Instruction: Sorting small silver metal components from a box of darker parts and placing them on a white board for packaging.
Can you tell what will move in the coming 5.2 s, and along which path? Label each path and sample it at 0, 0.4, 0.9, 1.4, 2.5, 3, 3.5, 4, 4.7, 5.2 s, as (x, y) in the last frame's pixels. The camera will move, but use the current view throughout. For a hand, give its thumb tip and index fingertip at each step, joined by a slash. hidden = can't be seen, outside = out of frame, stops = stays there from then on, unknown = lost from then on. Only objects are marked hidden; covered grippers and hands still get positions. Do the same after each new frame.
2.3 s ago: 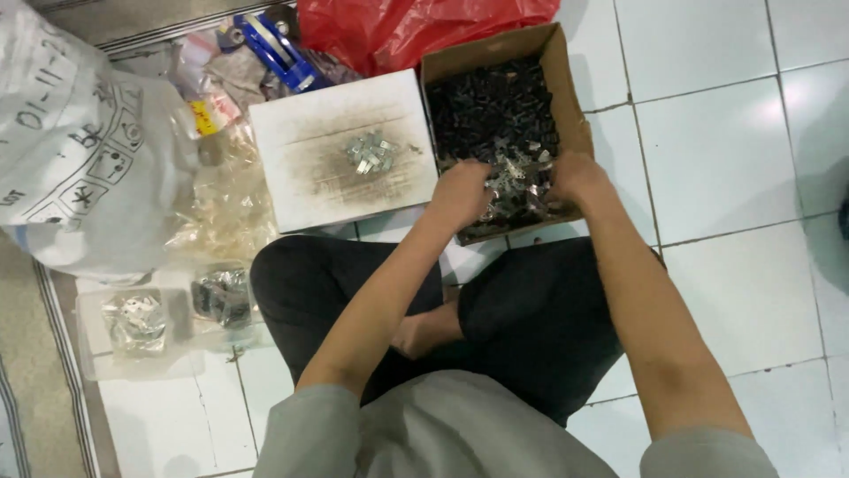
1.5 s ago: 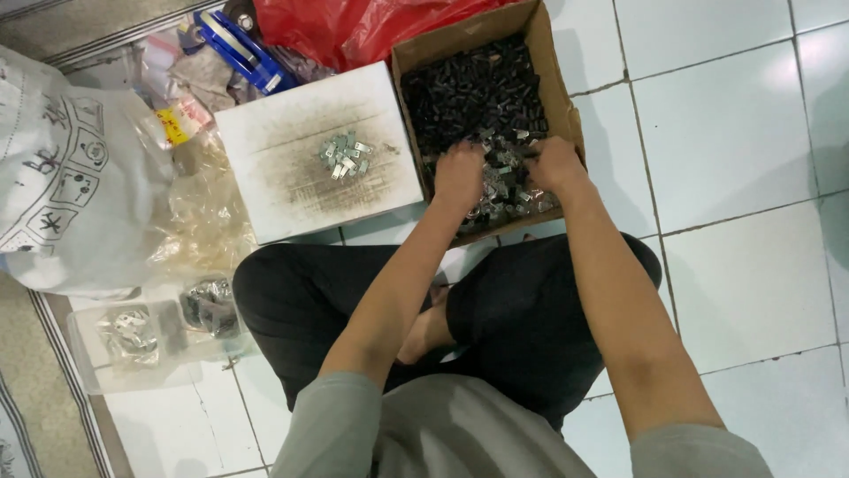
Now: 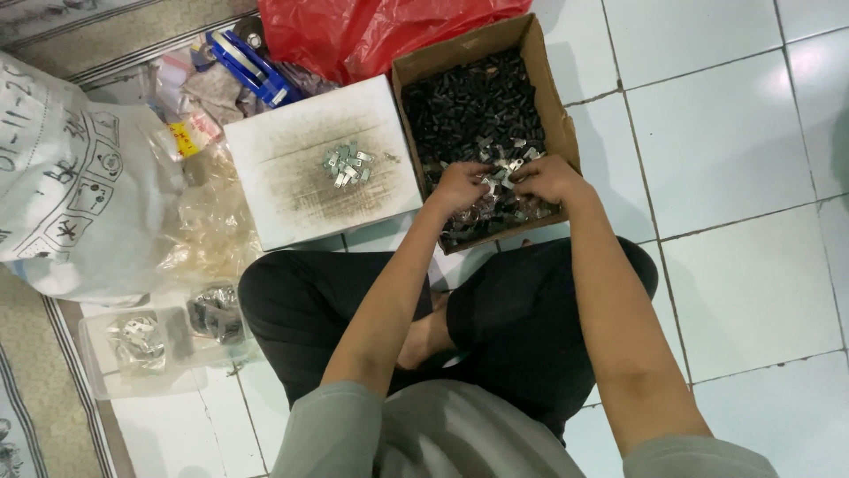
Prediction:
small silver metal pieces: hidden (492, 181) (499, 166) (483, 157) hidden hidden hidden hidden (490, 175) hidden
left hand: (490, 187)/(492, 170) (490, 178)/(492, 172) (503, 170)/(500, 169) (489, 156)/(486, 152) (486, 212)/(491, 210) (485, 194)/(483, 204) (496, 180)/(496, 176) (494, 184)/(494, 184) (496, 174)/(497, 174) (474, 161)/(479, 170)
right hand: (510, 193)/(510, 179) (502, 180)/(508, 175) (502, 177)/(503, 169) (489, 160)/(491, 152) (525, 191)/(530, 193) (522, 182)/(523, 188) (522, 192)/(529, 191) (515, 185)/(525, 181) (506, 188)/(514, 183) (523, 196)/(526, 198)

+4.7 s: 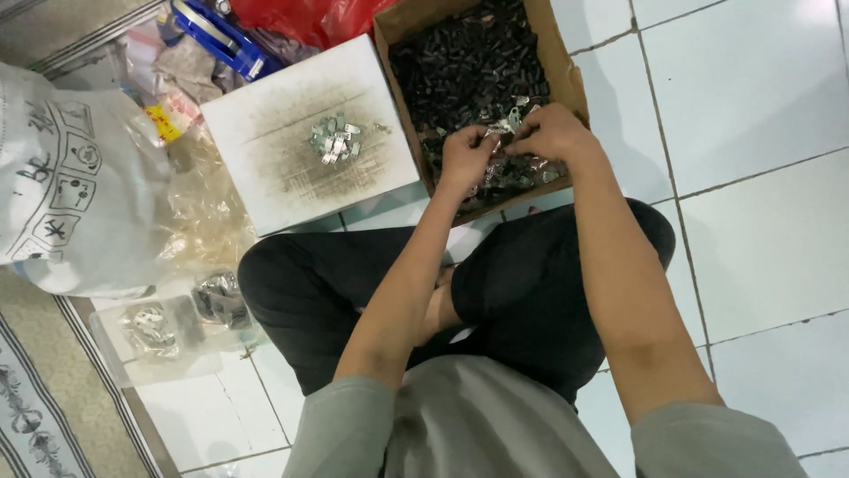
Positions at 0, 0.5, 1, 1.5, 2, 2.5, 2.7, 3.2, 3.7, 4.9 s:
small silver metal pieces: (492, 138) hidden hidden hidden (499, 142) (397, 139) (353, 138) (416, 138) (482, 131) (342, 137)
left hand: (498, 137)/(500, 136) (474, 124)/(480, 133) (472, 129)/(466, 154) (466, 161)/(466, 166) (503, 142)/(499, 140) (385, 125)/(394, 130) (336, 132)/(351, 137) (412, 134)/(421, 117) (479, 124)/(483, 108) (329, 154)/(334, 128)
right hand: (511, 151)/(519, 145) (530, 157)/(534, 160) (522, 143)/(518, 136) (516, 156)/(517, 157) (506, 152)/(506, 145) (423, 133)/(421, 126) (361, 139)/(360, 132) (454, 136)/(455, 132) (503, 141)/(504, 142) (349, 144)/(337, 128)

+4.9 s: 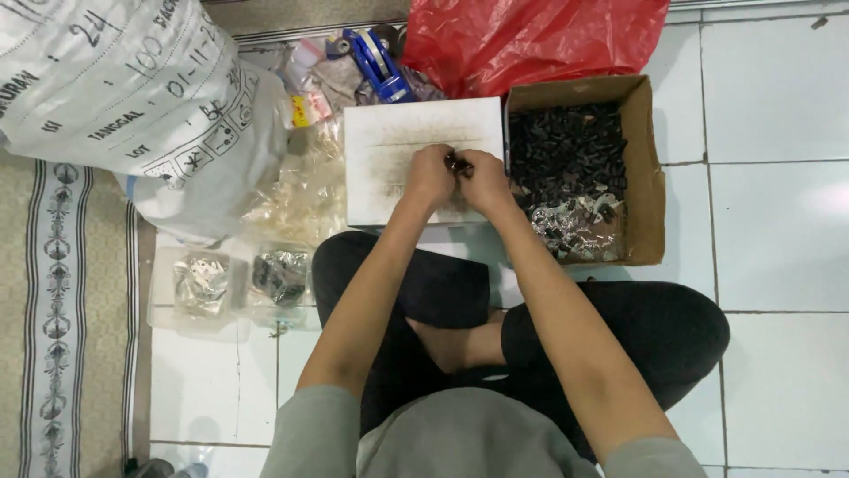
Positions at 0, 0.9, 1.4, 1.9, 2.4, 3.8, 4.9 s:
left hand: (443, 173)/(453, 154) (515, 199)/(525, 182) (534, 224)/(533, 230) (531, 224)/(531, 234) (528, 222)/(529, 229) (567, 223)/(568, 221) (553, 205)/(552, 204)
right hand: (459, 172)/(452, 156) (547, 239)/(549, 214) (587, 222)/(588, 221) (588, 234)/(587, 240) (563, 239)/(557, 242) (578, 217)/(580, 212) (584, 232)/(585, 230)

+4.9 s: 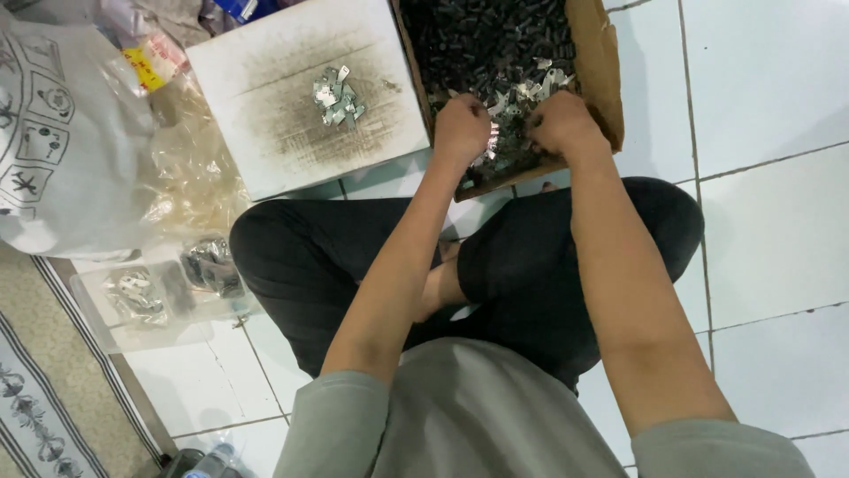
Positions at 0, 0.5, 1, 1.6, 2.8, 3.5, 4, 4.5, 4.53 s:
left hand: (484, 113)/(486, 110) (464, 140)/(475, 135) (500, 149)/(505, 139) (504, 127)/(508, 118) (481, 89)/(490, 96) (496, 115)/(496, 120) (491, 85)/(476, 90) (475, 96)/(489, 97) (477, 96)/(491, 99)
right hand: (535, 132)/(538, 127) (534, 127)/(534, 125) (549, 112)/(548, 103) (548, 110)/(547, 108) (518, 144)/(520, 146) (521, 116)/(520, 116) (514, 145)/(511, 157) (516, 127)/(514, 122) (516, 124)/(516, 121)

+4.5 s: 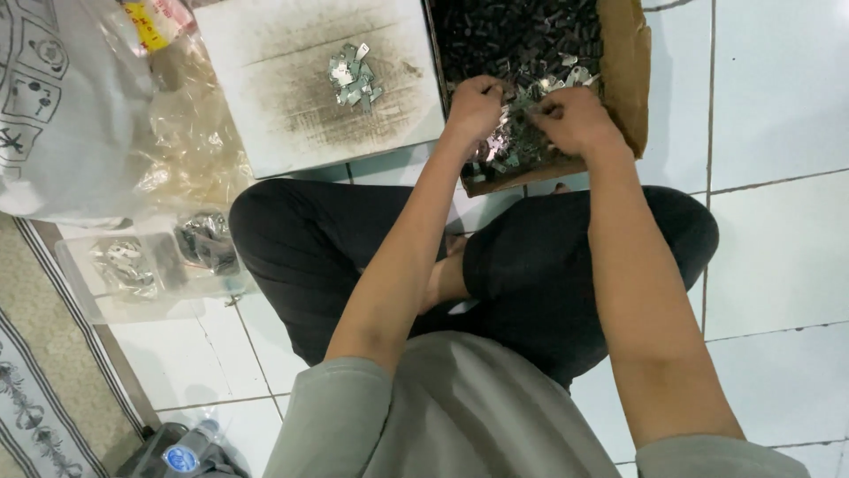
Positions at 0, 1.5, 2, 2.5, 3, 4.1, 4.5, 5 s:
left hand: (497, 86)/(511, 90) (501, 84)/(488, 103) (508, 85)/(507, 99) (496, 90)/(512, 84) (505, 111)/(514, 109) (500, 97)/(505, 95) (500, 101)/(505, 100) (525, 100)/(524, 106)
right hand: (535, 119)/(535, 115) (528, 145)/(529, 138) (512, 140)/(511, 137) (539, 146)/(538, 137) (543, 115)/(542, 102) (545, 117)/(552, 119) (536, 131)/(539, 137) (535, 113)/(540, 109)

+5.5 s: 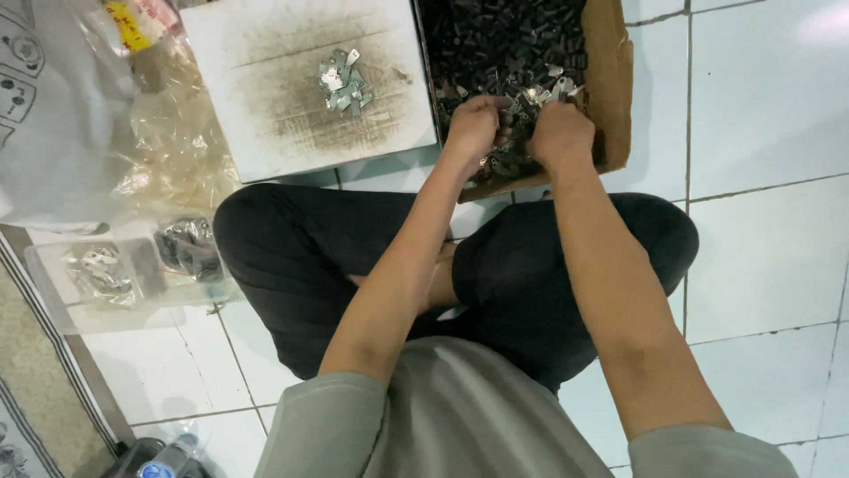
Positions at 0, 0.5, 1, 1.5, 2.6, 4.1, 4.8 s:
left hand: (492, 112)/(509, 104) (491, 110)/(505, 111) (514, 122)/(510, 115) (495, 108)/(484, 106) (502, 105)/(513, 103) (483, 99)/(496, 94) (493, 102)/(496, 100)
right hand: (541, 135)/(546, 135) (526, 146)/(531, 137) (517, 128)/(518, 132) (526, 127)/(535, 131) (565, 153)/(570, 146) (520, 137)/(526, 131) (542, 145)/(540, 153)

